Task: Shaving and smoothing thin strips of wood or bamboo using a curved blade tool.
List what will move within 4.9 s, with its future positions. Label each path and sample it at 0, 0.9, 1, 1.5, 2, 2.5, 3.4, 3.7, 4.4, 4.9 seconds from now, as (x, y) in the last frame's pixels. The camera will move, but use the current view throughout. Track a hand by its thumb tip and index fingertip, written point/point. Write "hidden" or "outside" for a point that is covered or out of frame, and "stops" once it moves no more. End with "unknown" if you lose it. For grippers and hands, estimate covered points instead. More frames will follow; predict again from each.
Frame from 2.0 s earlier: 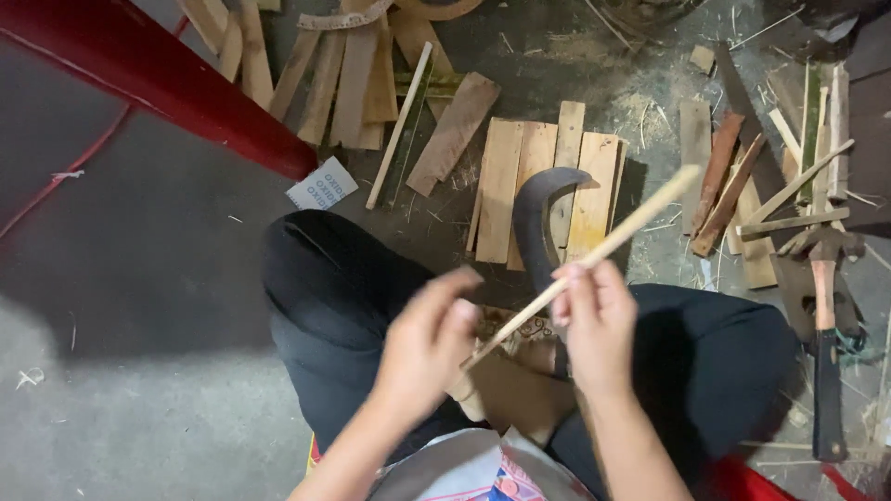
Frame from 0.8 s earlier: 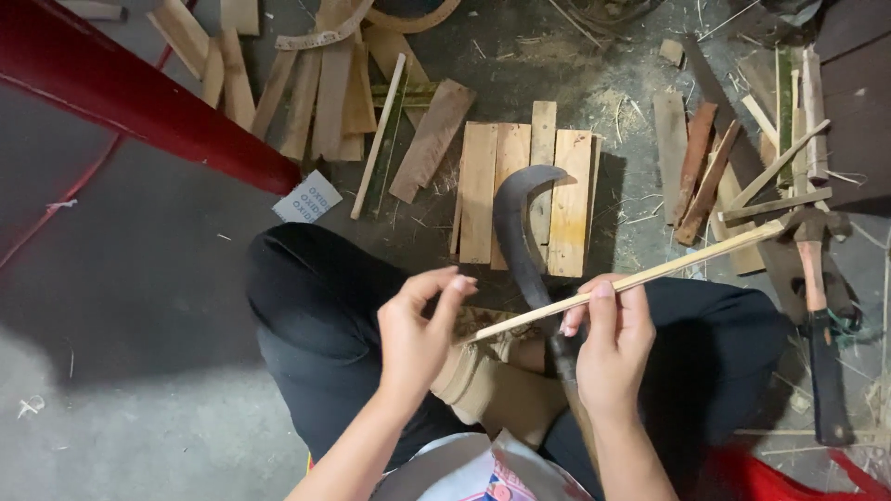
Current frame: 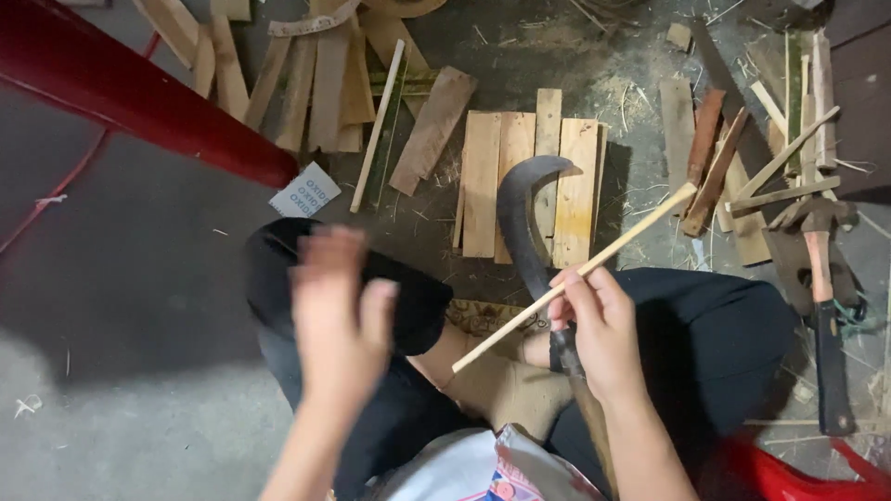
thin bamboo strip with one green side: (575, 277) (562, 270) (559, 269) (549, 275) (510, 253) (452, 224) (510, 245) (512, 257) (419, 241) (380, 261)
left hand: (381, 285)/(354, 242) (516, 331)/(556, 354) (515, 329)/(541, 350) (512, 327)/(537, 347) (486, 302)/(512, 322) (447, 287)/(457, 300) (484, 332)/(501, 325) (483, 339)/(507, 331) (457, 320)/(457, 317) (368, 275)/(349, 211)
right hand: (569, 276)/(550, 284) (545, 296)/(539, 305) (539, 293)/(545, 311) (543, 295)/(548, 320) (536, 324)/(537, 352) (788, 274)/(786, 310) (496, 279)/(498, 284) (500, 286)/(494, 293) (500, 320)/(499, 297) (486, 321)/(474, 317)

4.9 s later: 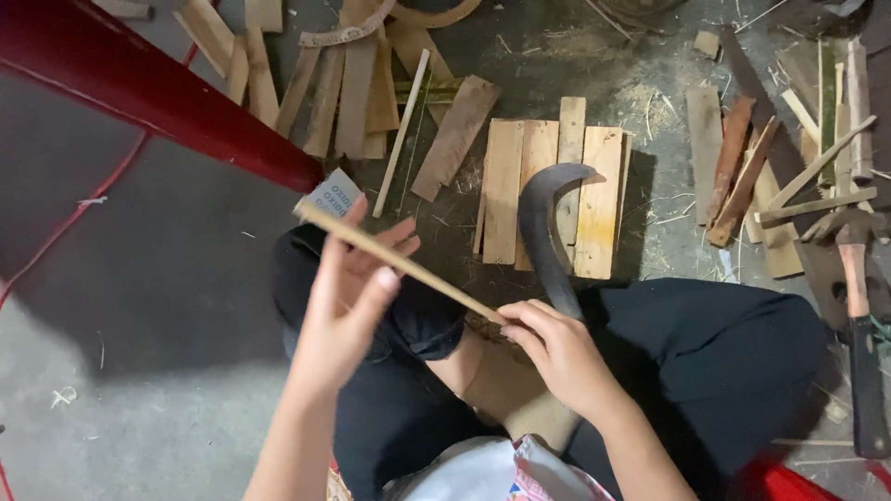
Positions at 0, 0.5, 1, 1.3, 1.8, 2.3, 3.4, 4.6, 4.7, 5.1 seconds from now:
thin bamboo strip with one green side: (406, 266) (479, 167) (498, 88) (523, 79) (515, 70) (516, 75) (384, 245) (408, 289) (406, 284) (428, 269)
curved billhook knife with wooden handle: (572, 319) (572, 318) (597, 282) (592, 242) (566, 231) (567, 233) (556, 325) (535, 334) stops
left hand: (397, 278)/(379, 216) (451, 137)/(454, 135) (490, 69)/(498, 66) (527, 58)/(530, 58) (525, 63)/(526, 62) (524, 66)/(526, 70) (332, 226)/(332, 210) (371, 240)/(379, 227) (366, 236)/(375, 219) (383, 237)/(396, 195)
right hand: (508, 328)/(496, 323) (557, 341)/(579, 294) (591, 296)/(599, 252) (579, 245)/(589, 181) (560, 243)/(565, 184) (563, 244)/(565, 179) (552, 355)/(557, 303) (789, 289)/(790, 299) unknown

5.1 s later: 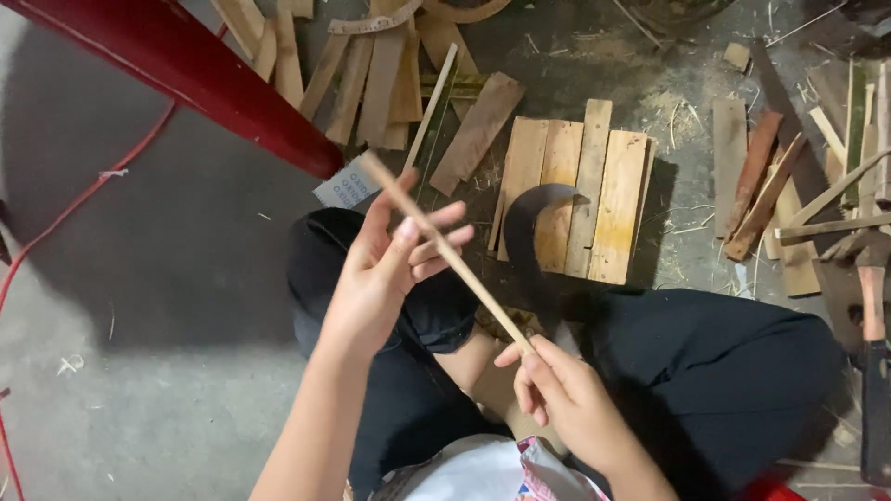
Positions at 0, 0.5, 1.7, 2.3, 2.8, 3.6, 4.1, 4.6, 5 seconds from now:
thin bamboo strip with one green side: (452, 260) (461, 276) (488, 314) (494, 325) (506, 340) (506, 337) (495, 307) (418, 295) (491, 335)
left hand: (413, 223)/(426, 183) (464, 249)/(493, 244) (487, 282)/(516, 300) (501, 281)/(525, 313) (518, 301)/(534, 333) (523, 302)/(537, 324) (500, 285)/(519, 302) (413, 243)/(449, 253) (497, 284)/(526, 312)
right hand: (526, 356)/(496, 366) (498, 366)/(488, 400) (567, 314)/(551, 328) (538, 276)/(543, 253) (530, 263)/(538, 274) (541, 259)/(538, 270) (553, 270)/(542, 286) (699, 359)/(702, 347) (517, 290)/(529, 274)

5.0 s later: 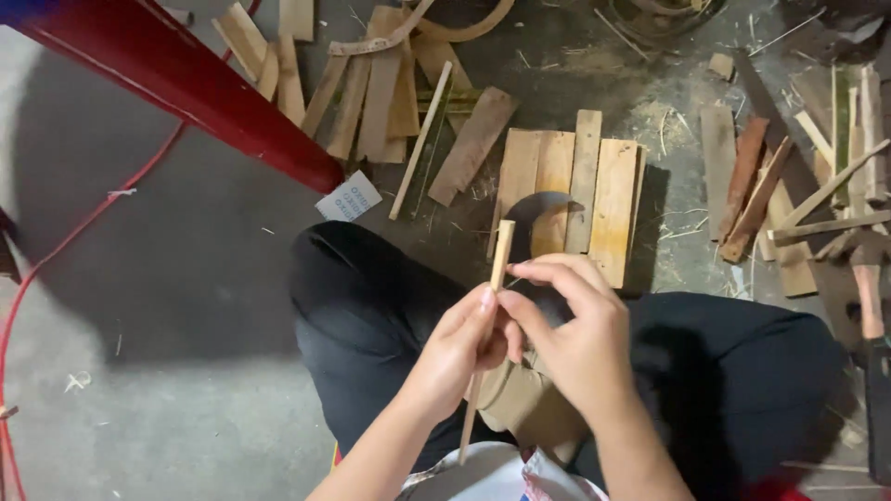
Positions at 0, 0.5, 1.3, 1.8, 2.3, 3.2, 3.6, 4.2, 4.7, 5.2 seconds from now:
thin bamboo strip with one green side: (484, 338) (450, 309) (482, 332) (482, 301) (444, 258) (490, 324) (498, 331) (471, 222) (530, 110) (547, 153)
curved billhook knife with wooden handle: (557, 342) (557, 342) (557, 342) (557, 342) (557, 342) (557, 342) (557, 342) (566, 331) (649, 282) (672, 232)
left hand: (489, 288)/(518, 315) (459, 275)/(471, 301) (495, 294)/(491, 315) (486, 257)/(500, 276) (438, 206)/(470, 217) (511, 273)/(536, 300) (521, 274)/(549, 304) (487, 204)/(493, 207) (519, 110)/(519, 108) (552, 154)/(548, 150)
right hand: (508, 293)/(519, 277) (653, 372)/(625, 376) (494, 301)/(502, 298) (502, 284)/(508, 294) (652, 342)/(638, 367) (535, 226)/(545, 269) (563, 231)/(569, 252) (550, 291)/(571, 279) (622, 324)/(618, 276) (649, 237)/(651, 213)

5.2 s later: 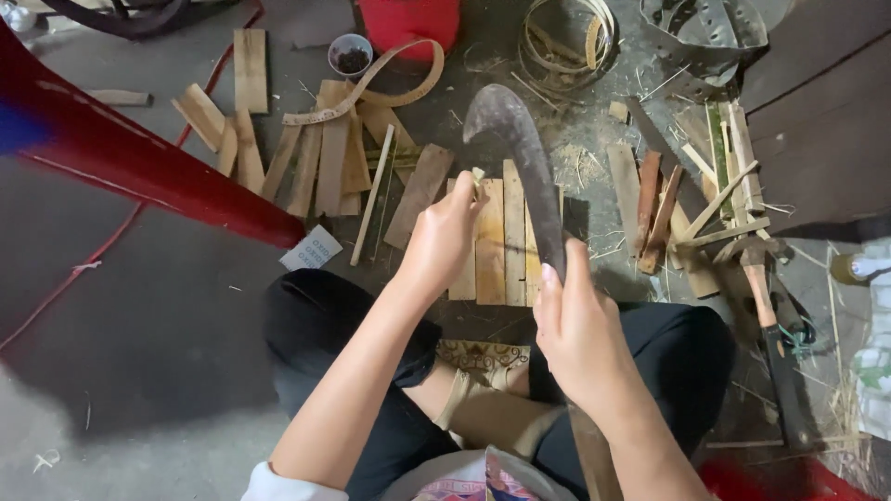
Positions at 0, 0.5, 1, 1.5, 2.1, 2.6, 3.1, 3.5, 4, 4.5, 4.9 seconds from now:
curved billhook knife with wooden handle: (557, 271) (535, 279) (534, 278) (531, 279) (536, 279) (534, 281) (533, 273) (528, 269) stops
left hand: (475, 208)/(471, 206) (482, 235)/(479, 215) (484, 233)/(480, 213) (484, 232)/(482, 214) (486, 232)/(483, 215) (492, 217)/(480, 211) (489, 218)/(484, 198) (478, 213)/(471, 200) stops
right hand: (545, 275)/(550, 253) (525, 284)/(537, 256) (523, 281)/(537, 255) (520, 285)/(535, 258) (526, 289)/(540, 262) (521, 292)/(538, 260) (522, 285)/(541, 254) (526, 282)/(542, 263) (516, 281)/(532, 257) stops

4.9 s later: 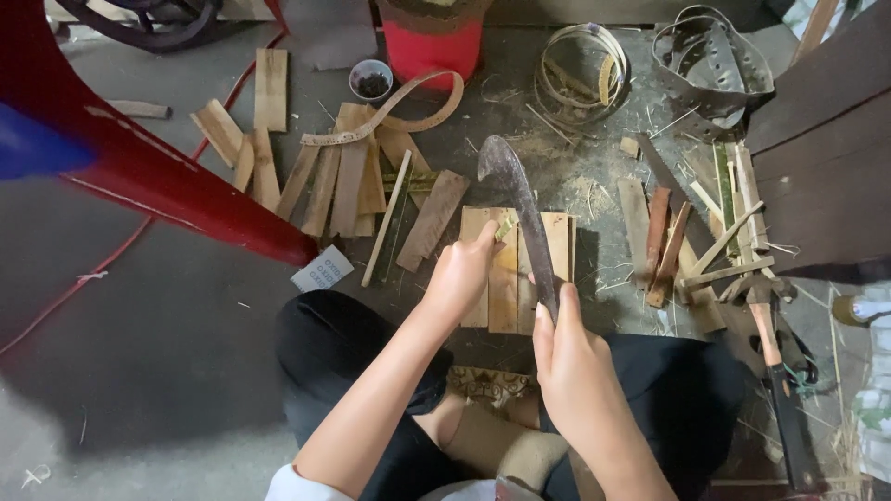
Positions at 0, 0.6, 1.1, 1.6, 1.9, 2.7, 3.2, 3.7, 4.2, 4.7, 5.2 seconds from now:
thin bamboo strip with one green side: (494, 239) (492, 239) (494, 238) (494, 237) (492, 242) (493, 247) (500, 241) (499, 232) (502, 222) (520, 209) (529, 183)
curved billhook knife with wooden handle: (550, 308) (544, 309) (549, 308) (547, 304) (547, 316) (547, 313) (561, 312) (557, 309) (534, 296) (525, 300) (531, 286)
left hand: (499, 248)/(492, 232) (492, 246)/(485, 249) (493, 251)/(487, 245) (486, 256)/(486, 243) (481, 262)/(485, 241) (495, 251)/(488, 239) (496, 257)/(491, 236) (487, 249)/(486, 233) (455, 296)/(441, 260) (424, 298)/(407, 264) (463, 250)/(453, 211)
right hand: (538, 316)/(555, 289) (534, 320)/(553, 287) (537, 319)/(552, 292) (535, 322)/(556, 288) (536, 323)/(548, 297) (537, 315)/(538, 297) (548, 315)/(537, 305) (543, 316)/(535, 307) (531, 306)/(523, 305) (515, 300)/(513, 296) (522, 283)/(518, 274)

